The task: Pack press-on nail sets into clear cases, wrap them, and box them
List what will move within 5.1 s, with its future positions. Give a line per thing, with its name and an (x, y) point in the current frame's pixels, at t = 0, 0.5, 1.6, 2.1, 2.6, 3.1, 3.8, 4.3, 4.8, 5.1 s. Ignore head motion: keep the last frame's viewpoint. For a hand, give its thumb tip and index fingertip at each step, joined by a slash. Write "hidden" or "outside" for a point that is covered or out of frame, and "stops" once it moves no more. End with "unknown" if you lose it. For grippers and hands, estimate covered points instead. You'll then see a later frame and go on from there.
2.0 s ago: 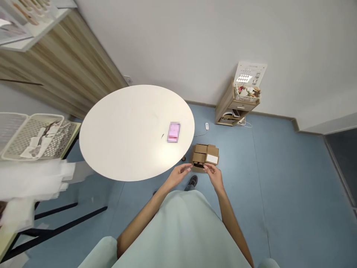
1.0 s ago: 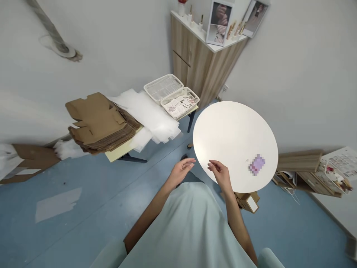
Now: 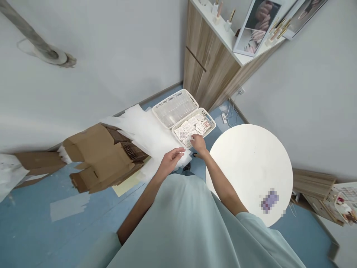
white card of press-on nails: hidden (186, 136) (224, 177) (251, 193) (255, 200) (260, 202) (260, 203) (257, 200) (262, 208) (266, 215)
left hand: (185, 154)/(185, 150) (167, 145)/(170, 143) (225, 171)/(224, 172) (258, 189)/(256, 189) (260, 199)/(252, 186) (260, 202)/(253, 188) (264, 211)/(259, 198) (255, 208)/(250, 188) (258, 211)/(252, 198) (269, 219)/(259, 213)
right hand: (192, 140)/(191, 137) (190, 138)/(188, 139) (230, 185)/(225, 185) (254, 202)/(244, 201) (254, 208)/(250, 209) (264, 212)/(258, 211) (264, 212)/(255, 209) (263, 207)/(258, 207) (275, 216)/(267, 214) (277, 219)/(267, 216)

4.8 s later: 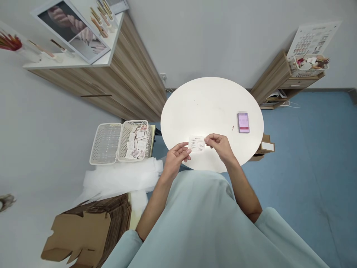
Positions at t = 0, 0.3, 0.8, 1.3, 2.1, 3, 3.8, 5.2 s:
white card of press-on nails: (196, 144) (197, 146) (194, 143) (195, 145) (199, 149) (201, 147) (182, 151) hidden
left hand: (191, 149)/(189, 144) (188, 149)/(200, 149) (197, 152)/(192, 142) (194, 152)/(187, 144) (192, 150)/(192, 154) (195, 145)/(195, 142) (179, 154)/(177, 154) (103, 158)/(100, 154)
right hand: (205, 138)/(206, 143) (204, 140)/(205, 144) (201, 141)/(201, 144) (204, 144)/(204, 147) (206, 144)/(207, 147) (210, 151)/(210, 151) (186, 145)/(185, 147) (126, 156)/(132, 156)

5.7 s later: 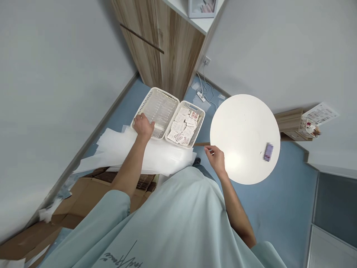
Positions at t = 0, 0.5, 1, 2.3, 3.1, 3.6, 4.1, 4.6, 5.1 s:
clear plastic hinged case: hidden (150, 120) (228, 149) (257, 176) (255, 170) (247, 163) (225, 156) (217, 155) (220, 154)
left hand: (155, 121)/(144, 114) (160, 123)/(143, 108) (229, 156)/(220, 135) (262, 182)/(248, 165) (258, 175)/(246, 159) (246, 170)/(239, 150) (224, 160)/(220, 146) (216, 158)/(212, 146) (218, 158)/(215, 145)
right hand: (206, 148)/(204, 148) (210, 150)/(207, 149) (237, 156)/(231, 152) (263, 184)/(257, 174) (264, 176)/(256, 171) (258, 159)/(249, 160) (229, 153)/(229, 150) (222, 158)/(223, 153) (221, 158)/(223, 153)

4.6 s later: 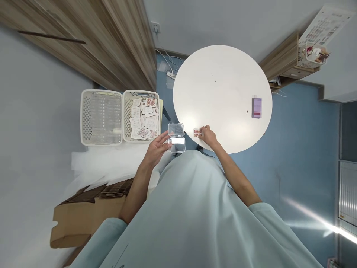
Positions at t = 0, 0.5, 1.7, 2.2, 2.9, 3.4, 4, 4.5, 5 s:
white card of press-on nails: (198, 133) (198, 134) (191, 140) (192, 145) (198, 148) (206, 141) (220, 135) (215, 131) (199, 131)
clear plastic hinged case: (177, 138) (180, 136) (189, 135) (192, 137) (197, 140) (206, 140) (219, 135) (215, 131) (199, 130)
left hand: (172, 144)/(170, 131) (175, 142)/(173, 128) (184, 142)/(181, 127) (187, 144)/(185, 129) (193, 146)/(190, 132) (197, 132)/(200, 129) (219, 132)/(215, 123) (214, 133)/(206, 130) (198, 131)/(194, 131)
right hand: (201, 136)/(201, 130) (201, 137)/(200, 130) (194, 138)/(195, 135) (200, 135)/(199, 132) (210, 126)/(207, 129) (216, 145)/(213, 140) (226, 141)/(222, 145) (222, 136)/(220, 140) (203, 134)/(203, 137)

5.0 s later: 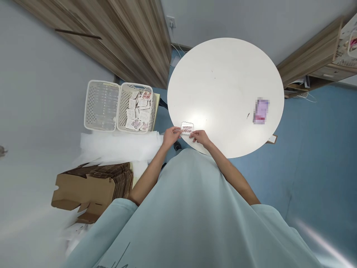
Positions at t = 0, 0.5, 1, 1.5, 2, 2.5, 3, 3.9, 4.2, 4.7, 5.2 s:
white foam wrap sheet: hidden hidden hidden (119, 147) (104, 153) (97, 154) (163, 129) (216, 117) (215, 120) (212, 121) (205, 123)
left hand: (184, 130)/(182, 129) (181, 131)/(181, 128) (138, 143)/(137, 140) (125, 151)/(121, 147) (109, 155)/(113, 154) (114, 158)/(112, 154) (153, 131)/(160, 132) (222, 127)/(218, 130) (215, 125)/(212, 129) (213, 126)/(210, 129) (193, 122)/(193, 124)
right hand: (190, 133)/(190, 136) (190, 132)/(191, 135) (158, 134)/(166, 137) (130, 143)/(137, 144) (110, 150)/(119, 148) (110, 148)/(119, 149) (174, 127)/(178, 129) (218, 131)/(216, 131) (221, 131)/(220, 133) (215, 130)/(214, 131) (227, 130)/(225, 131)

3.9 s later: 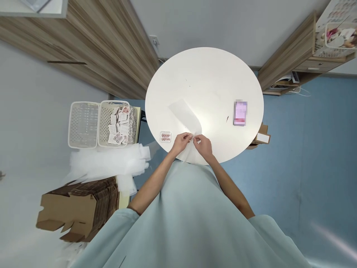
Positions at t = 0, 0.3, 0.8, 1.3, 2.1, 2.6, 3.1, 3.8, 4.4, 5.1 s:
white card of press-on nails: (166, 137) (166, 137) (166, 137) (166, 137) (166, 137) (166, 137) (173, 139) (184, 142) (191, 145) hidden
clear plastic hinged case: (166, 137) (166, 137) (166, 137) (166, 137) (166, 137) (166, 137) (173, 139) (184, 142) (191, 145) hidden
white foam wrap sheet: (189, 126) (189, 129) (186, 130) (183, 132) (167, 119) (187, 118) (192, 122) (195, 124) (197, 129) (189, 121)
left hand: (194, 135)/(193, 138) (190, 134)/(188, 138) (186, 135)/(186, 138) (169, 132)/(170, 134) (166, 128)/(168, 129) (180, 130)/(180, 130) (172, 131)/(172, 127) (184, 147)/(186, 136) (187, 150)/(191, 139) (185, 143)/(185, 144)
right hand: (194, 139)/(193, 140) (197, 139)/(196, 141) (190, 138)/(190, 139) (206, 137)/(205, 138) (177, 135)/(176, 135) (202, 128)/(203, 131) (205, 131)/(207, 137) (207, 141)/(212, 139) (210, 147)/(211, 148) (185, 148)/(185, 151)

